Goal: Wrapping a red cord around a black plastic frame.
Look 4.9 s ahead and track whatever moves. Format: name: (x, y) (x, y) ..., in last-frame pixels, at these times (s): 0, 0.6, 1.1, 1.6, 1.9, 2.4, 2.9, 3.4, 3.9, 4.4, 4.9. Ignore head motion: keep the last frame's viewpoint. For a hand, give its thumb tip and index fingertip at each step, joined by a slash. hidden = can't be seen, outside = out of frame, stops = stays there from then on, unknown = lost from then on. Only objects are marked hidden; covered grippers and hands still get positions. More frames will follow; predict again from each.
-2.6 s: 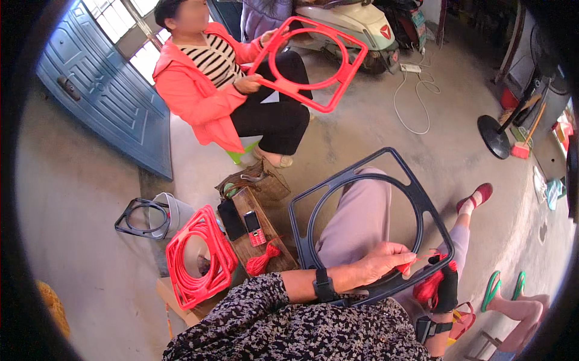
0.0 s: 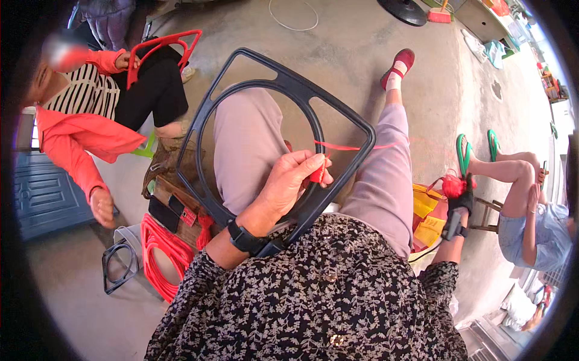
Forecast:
black plastic frame: (267, 155) (267, 150) (269, 148) (281, 147) (269, 148) (267, 149) (265, 147) (267, 147) (273, 145) stops
red cord bundle: (454, 186) (355, 153) (359, 168) (331, 118) (334, 158) (361, 140) (418, 166) (352, 169) (353, 120) (352, 171) (366, 126)
right hand: (456, 171)/(450, 162) (347, 143)/(337, 139) (362, 156)/(350, 150) (347, 126)/(338, 117) (333, 140)/(320, 137) (382, 134)/(372, 129) (426, 149)/(419, 142) (350, 147)/(346, 155) (352, 129)/(356, 115) (340, 141)/(329, 128) (365, 136)/(358, 124)

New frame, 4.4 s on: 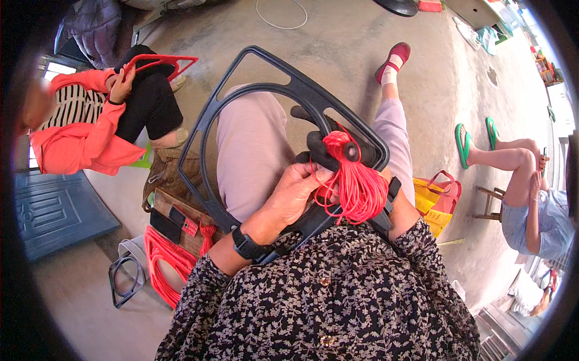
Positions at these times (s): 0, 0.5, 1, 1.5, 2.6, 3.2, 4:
red cord bundle: (353, 178) (364, 130) (357, 129) (337, 147) (417, 141) (374, 162) (351, 165)
right hand: (339, 148)/(327, 134) (365, 141)/(356, 128) (351, 138)/(345, 127) (360, 145)/(353, 140) (427, 147)/(420, 136) (382, 143)/(376, 141) (347, 155)/(337, 156)

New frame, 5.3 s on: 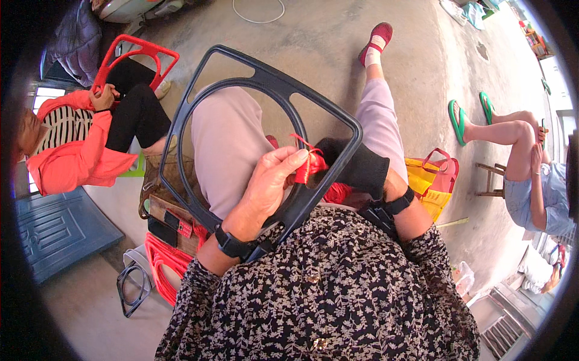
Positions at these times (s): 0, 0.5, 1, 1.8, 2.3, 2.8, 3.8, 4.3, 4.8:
red cord bundle: (324, 175) (322, 149) (324, 149) (427, 142) (348, 152) (347, 155) (343, 158) (391, 139) (451, 174)
left hand: (302, 150)/(311, 159) (303, 152)/(311, 157) (302, 150)/(311, 155) (301, 150)/(310, 157) (304, 153)/(311, 161) (299, 149)/(306, 154) (324, 161)/(330, 163) (314, 151)/(320, 160) (298, 145)/(305, 151)
right hand: (320, 174)/(315, 154) (327, 137)/(322, 125) (358, 145)/(350, 144) (428, 140)/(425, 131) (345, 137)/(331, 130) (346, 145)/(335, 140) (313, 118)/(298, 124) (396, 109)/(373, 111) (470, 150)/(460, 142)

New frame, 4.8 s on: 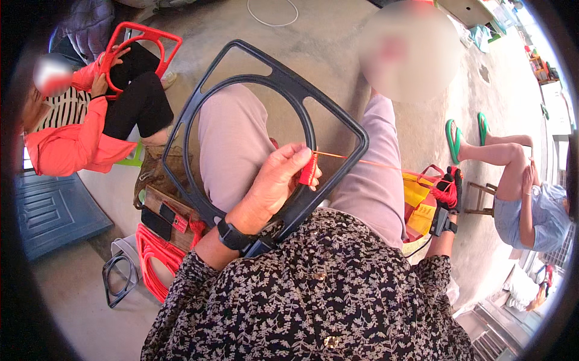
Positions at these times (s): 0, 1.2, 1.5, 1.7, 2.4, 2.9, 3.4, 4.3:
red cord bundle: (445, 189) (340, 166) (370, 146) (430, 162) (349, 126) (331, 161) (345, 153) (349, 121)
left hand: (306, 149)/(312, 155) (324, 164)/(325, 168) (314, 156)/(320, 165) (306, 154)/(314, 162) (314, 157)/(323, 163) (315, 157)/(325, 158) (314, 158)/(320, 166) (314, 160)/(317, 165)
right hand: (465, 167)/(456, 159) (338, 121)/(318, 123) (387, 123)/(370, 118) (437, 138)/(424, 129) (364, 116)/(362, 111) (325, 148)/(298, 138) (369, 139)/(355, 133) (356, 120)/(361, 107)

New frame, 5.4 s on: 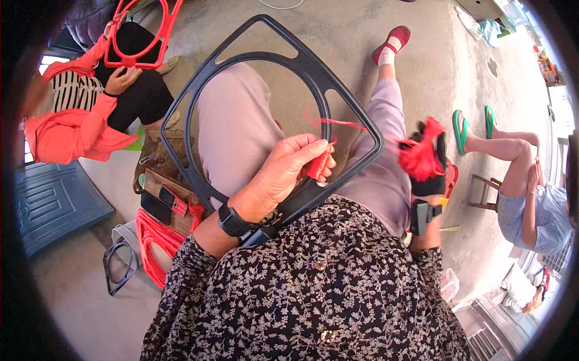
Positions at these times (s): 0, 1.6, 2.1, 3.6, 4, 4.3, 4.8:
black plastic frame: (262, 131) (269, 128) (272, 123) (268, 125) (270, 128) (270, 127) (276, 126)
red cord bundle: (422, 152) (384, 134) (404, 144) (425, 149) (417, 174) (421, 171) (410, 147)
left hand: (323, 141)/(330, 149) (327, 138)/(332, 148) (328, 134)/(333, 142) (329, 138)/(340, 150) (330, 144)/(339, 153) (327, 138)/(333, 145) (334, 143)/(341, 152)
right hand: (433, 137)/(422, 128) (396, 120)/(382, 115) (415, 125)/(410, 117) (450, 126)/(431, 121) (432, 146)/(414, 149) (442, 150)/(426, 150) (419, 135)/(420, 127)

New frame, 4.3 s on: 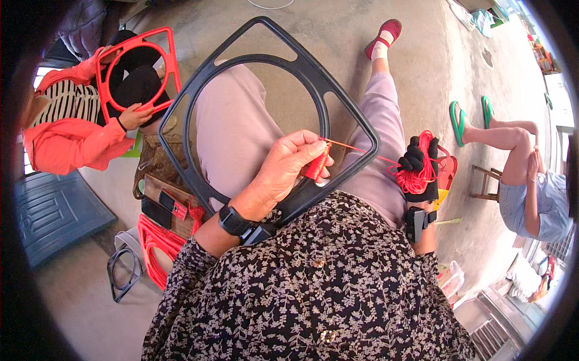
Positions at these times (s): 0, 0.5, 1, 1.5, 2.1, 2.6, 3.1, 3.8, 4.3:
red cord bundle: (417, 165) (404, 141) (358, 126) (361, 160) (361, 110) (453, 162) (322, 99) (351, 143) (400, 145)
left hand: (317, 139)/(324, 145) (325, 144)/(333, 152) (331, 149)/(337, 158) (326, 145)/(328, 154) (323, 141)/(328, 149) (309, 132)/(318, 139) (328, 144)/(332, 151) (323, 145)/(325, 154) (318, 139)/(325, 144)
right hand: (436, 142)/(421, 143) (413, 129)/(413, 120) (351, 129)/(333, 125) (351, 136)/(348, 124) (379, 109)/(365, 108) (463, 148)/(452, 144) (344, 96)/(337, 94) (349, 147)/(335, 123) (422, 136)/(408, 126)

